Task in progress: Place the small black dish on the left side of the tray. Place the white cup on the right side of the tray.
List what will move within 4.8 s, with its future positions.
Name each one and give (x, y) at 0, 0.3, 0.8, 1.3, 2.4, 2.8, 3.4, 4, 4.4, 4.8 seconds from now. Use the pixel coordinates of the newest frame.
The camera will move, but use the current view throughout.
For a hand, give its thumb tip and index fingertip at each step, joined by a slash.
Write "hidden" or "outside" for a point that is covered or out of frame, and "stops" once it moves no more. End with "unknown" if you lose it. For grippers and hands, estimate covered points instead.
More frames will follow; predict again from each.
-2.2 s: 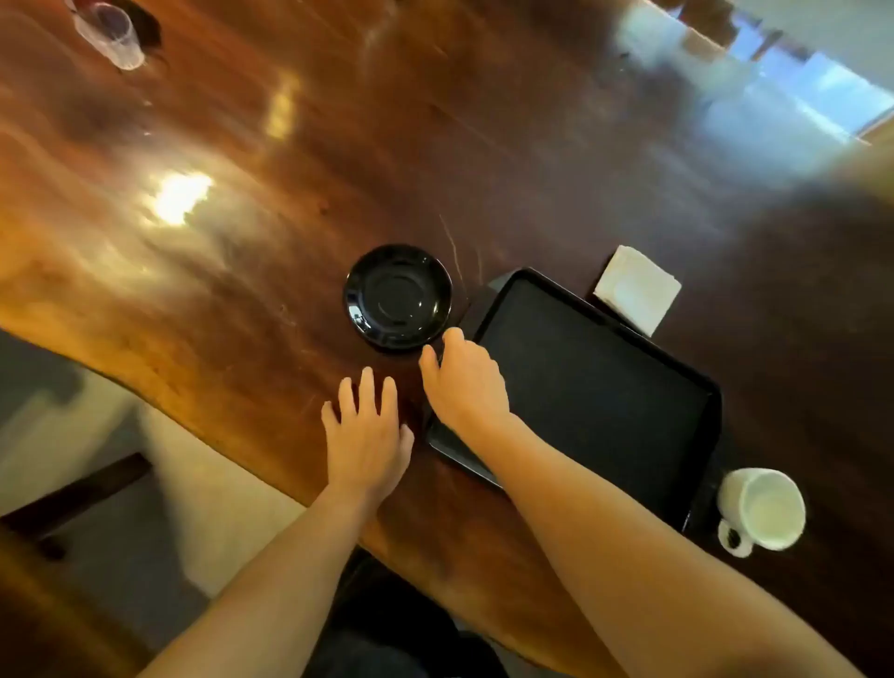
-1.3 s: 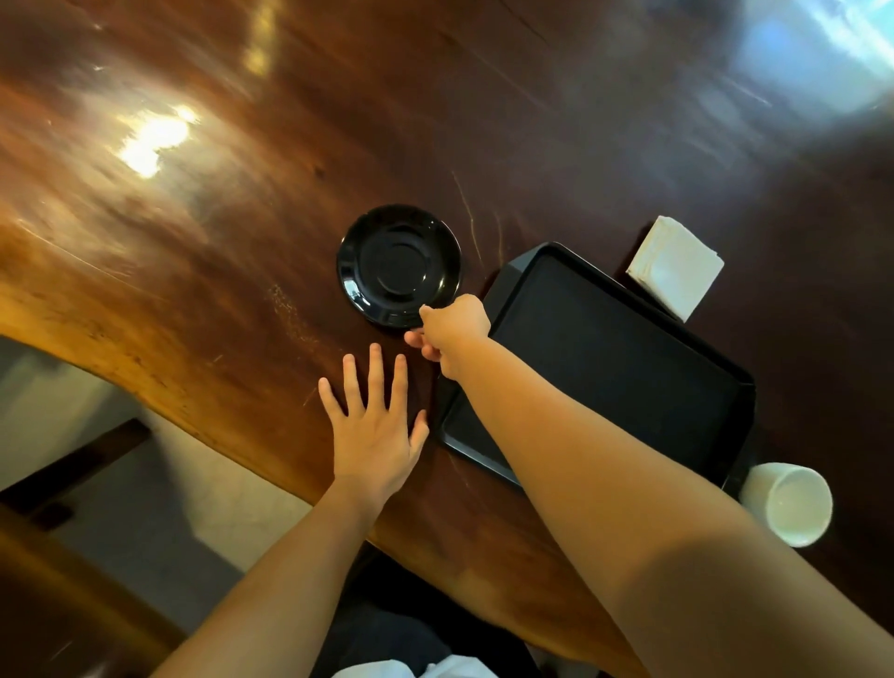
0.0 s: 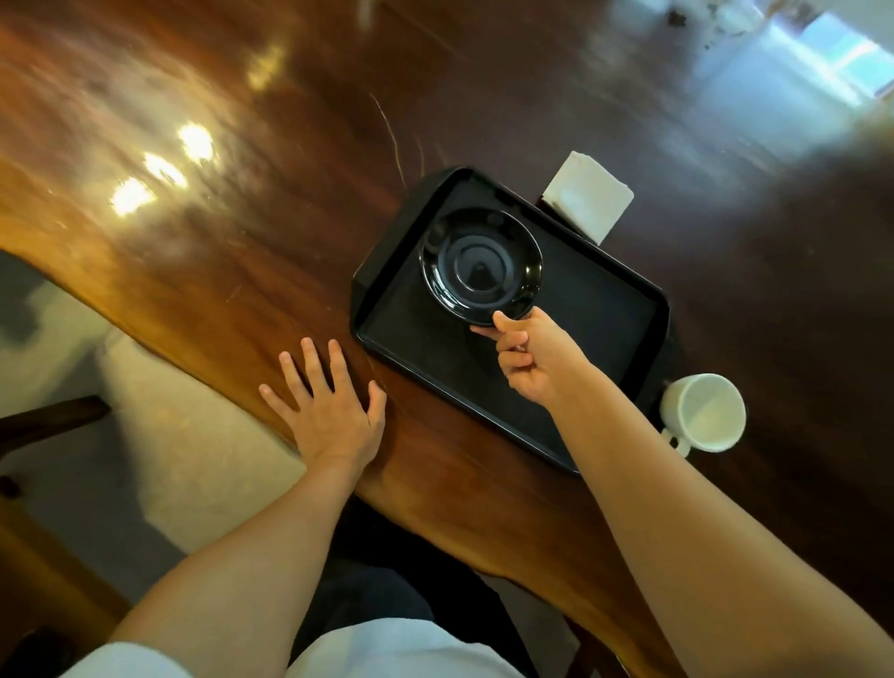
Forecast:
small black dish: (481, 266) (476, 263) (486, 243) stops
white cup: (704, 412) (704, 412) (704, 412) (704, 412) (704, 412) (706, 413) (706, 411) (690, 359) (630, 317) (618, 302)
right hand: (498, 321)/(495, 306) (488, 317)/(486, 301) (494, 297)/(495, 284) (495, 293)/(497, 285) (682, 435)/(669, 438) (687, 443)/(675, 452) (688, 435)/(681, 435) (675, 387)/(668, 391) (620, 343)/(616, 352) (606, 327)/(602, 334)

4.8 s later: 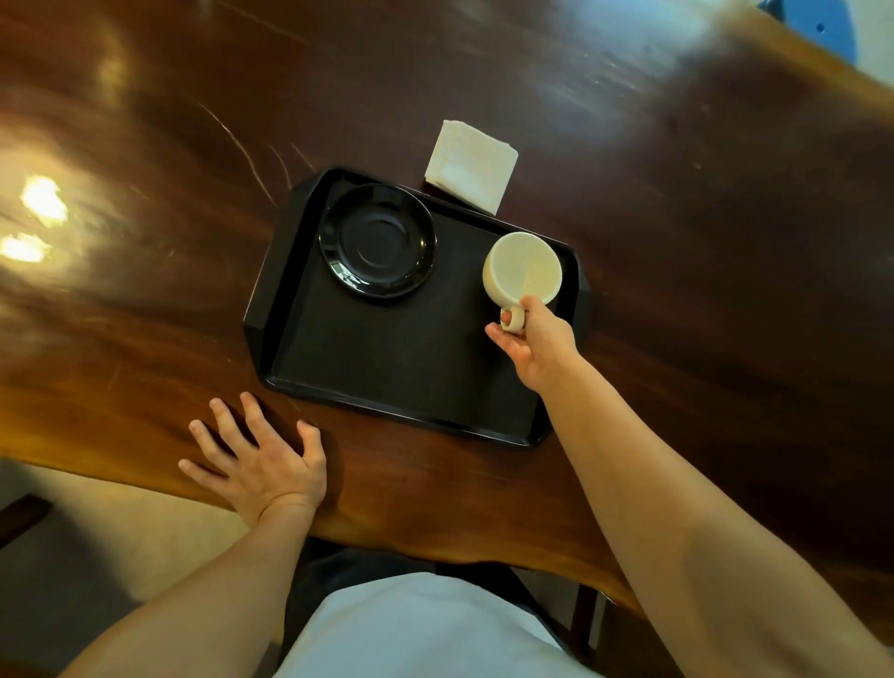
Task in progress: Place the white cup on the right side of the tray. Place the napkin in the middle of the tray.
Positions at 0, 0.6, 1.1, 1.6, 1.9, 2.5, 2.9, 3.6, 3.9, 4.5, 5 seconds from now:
folded white napkin: (471, 166) (471, 166) (471, 166) (471, 166) (471, 166) (467, 158) (472, 158) (483, 199) (440, 294) (438, 345) (435, 351)
right hand: (517, 302)/(517, 308) (510, 302)/(510, 318) (516, 320)/(510, 325) (569, 253)/(561, 258) (490, 190)/(491, 189) (455, 185)/(487, 190) (463, 189)/(494, 182) (494, 239)/(497, 211) (461, 328)/(462, 302) (461, 366)/(464, 357) (509, 323)/(511, 328)

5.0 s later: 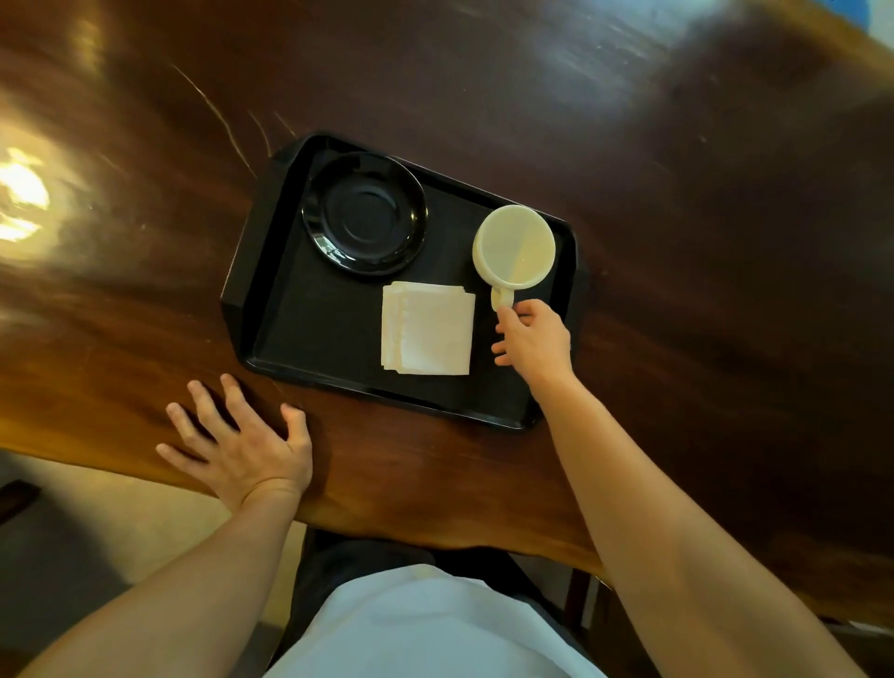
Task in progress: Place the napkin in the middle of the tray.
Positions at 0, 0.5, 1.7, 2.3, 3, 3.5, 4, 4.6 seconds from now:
small black dish: (365, 214) (365, 214) (365, 214) (365, 214) (365, 213) (352, 199) stops
white cup: (513, 249) (514, 249) (543, 247) stops
folded white napkin: (427, 328) (427, 328) (427, 328) (427, 328) (427, 328) (427, 328) (427, 328) (444, 322)
right hand: (503, 302)/(506, 308) (489, 292)/(488, 299) (522, 292)/(522, 298) (551, 293)/(545, 291) (397, 273)/(398, 275) (401, 265)/(401, 257) (444, 318)/(454, 278) (478, 330)/(495, 330)

